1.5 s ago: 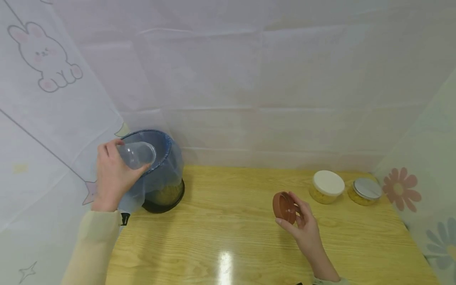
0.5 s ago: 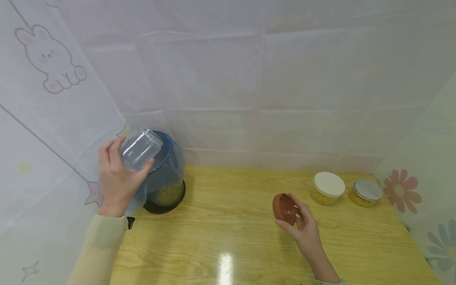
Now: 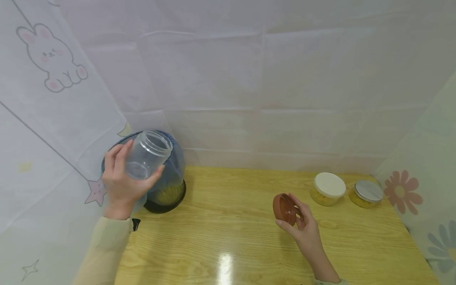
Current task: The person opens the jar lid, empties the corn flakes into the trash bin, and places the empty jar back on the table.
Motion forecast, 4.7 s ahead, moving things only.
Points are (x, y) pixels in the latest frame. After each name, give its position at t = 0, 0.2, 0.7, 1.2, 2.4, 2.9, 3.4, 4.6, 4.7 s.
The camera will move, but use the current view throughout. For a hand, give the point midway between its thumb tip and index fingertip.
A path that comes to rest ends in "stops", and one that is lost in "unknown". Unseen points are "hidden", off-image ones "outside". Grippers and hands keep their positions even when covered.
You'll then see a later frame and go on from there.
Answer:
small clear jar: (148, 154) (150, 156) (157, 164) (169, 178) (192, 199) (198, 196) stops
reddish-brown lid: (285, 209) (285, 210) (285, 211) (282, 212) (267, 217) (255, 214) (240, 208) (230, 200) (230, 200)
left hand: (148, 154) (151, 156) (159, 161) (175, 176) (201, 201) (204, 198) (205, 197) (202, 193) (202, 192)
right hand: (289, 209) (289, 209) (289, 210) (288, 211) (270, 217) (258, 213) (244, 209) (236, 201) (236, 201)

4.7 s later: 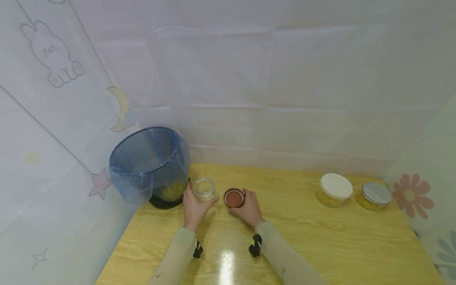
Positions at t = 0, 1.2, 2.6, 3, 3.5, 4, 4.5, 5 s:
wide clear plastic jar: (332, 196) (332, 196) (331, 196) (332, 196) (328, 195) (318, 187) (304, 185) (291, 190)
white plastic lid: (336, 186) (336, 186) (336, 185) (336, 184) (332, 184) (322, 176) (308, 174) (294, 179)
left hand: (207, 190) (232, 197) (252, 230) (253, 230) (251, 226) (250, 225) stops
right hand: (240, 199) (261, 186) (343, 189) (343, 186) (338, 186) (328, 177) (312, 175) (298, 181)

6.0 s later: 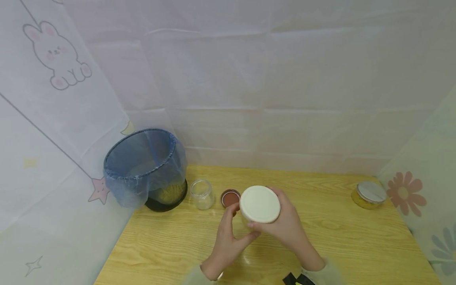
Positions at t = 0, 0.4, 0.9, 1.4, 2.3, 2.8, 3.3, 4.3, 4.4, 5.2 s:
wide clear plastic jar: (257, 217) (249, 225) (245, 225) (247, 225) (249, 225) (250, 226) (250, 227) (253, 233) (251, 233) (249, 231)
white plastic lid: (260, 204) (253, 208) (246, 213) (248, 214) (251, 214) (252, 214) (253, 214) (255, 218) (253, 217) (251, 214)
left hand: (256, 218) (257, 219) (253, 216) (255, 217) (257, 217) (257, 217) (258, 219) (264, 224) (262, 224) (260, 221)
right hand: (262, 206) (254, 211) (248, 216) (249, 216) (251, 215) (252, 215) (253, 217) (263, 218) (266, 216) (260, 220)

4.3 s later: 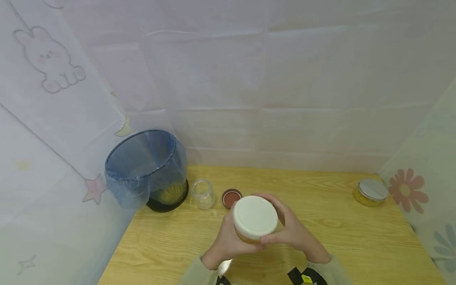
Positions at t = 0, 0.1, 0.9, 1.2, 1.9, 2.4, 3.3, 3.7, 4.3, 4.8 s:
white plastic lid: (255, 216) (253, 216) (251, 213) (255, 214) (250, 214) (247, 211) (250, 212) (248, 212) (254, 215) (251, 213)
right hand: (263, 217) (266, 214) (260, 218) (260, 215) (280, 201) (271, 209) (270, 213) (274, 215) (258, 220) (268, 214)

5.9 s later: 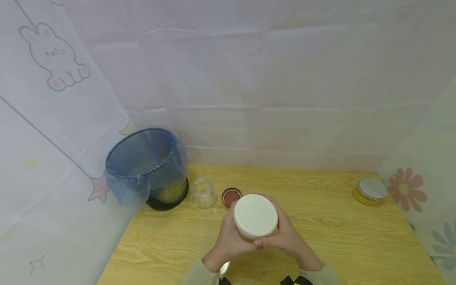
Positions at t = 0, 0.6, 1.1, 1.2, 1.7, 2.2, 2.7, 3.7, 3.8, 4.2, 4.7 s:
wide clear plastic jar: (253, 231) (253, 233) (252, 227) (251, 226) (245, 220) (239, 216) (228, 209) (191, 197) (187, 197) (170, 195) (142, 190)
white plastic lid: (256, 215) (262, 210) (269, 207) (271, 206) (279, 203) (282, 203) (284, 202) (289, 200) (289, 200) (287, 201) (285, 203)
left hand: (262, 221) (267, 224) (265, 225) (264, 226) (256, 221) (248, 218) (237, 211) (200, 198) (196, 197) (178, 195) (149, 192)
right hand: (260, 218) (265, 212) (272, 209) (274, 208) (282, 206) (284, 202) (288, 199) (293, 198) (292, 198) (291, 199) (289, 201)

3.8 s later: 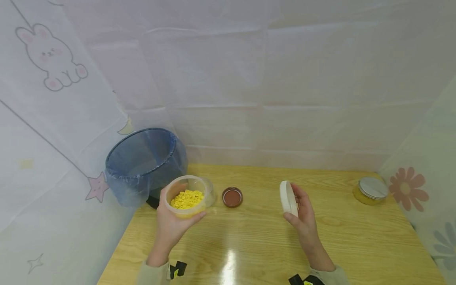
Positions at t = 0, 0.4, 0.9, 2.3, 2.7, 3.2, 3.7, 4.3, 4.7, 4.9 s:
wide clear plastic jar: (187, 198) (169, 195) (142, 190) (114, 169) (115, 164) (117, 162) stops
left hand: (196, 198) (177, 196) (148, 193) (116, 168) (114, 165) (115, 163) stops

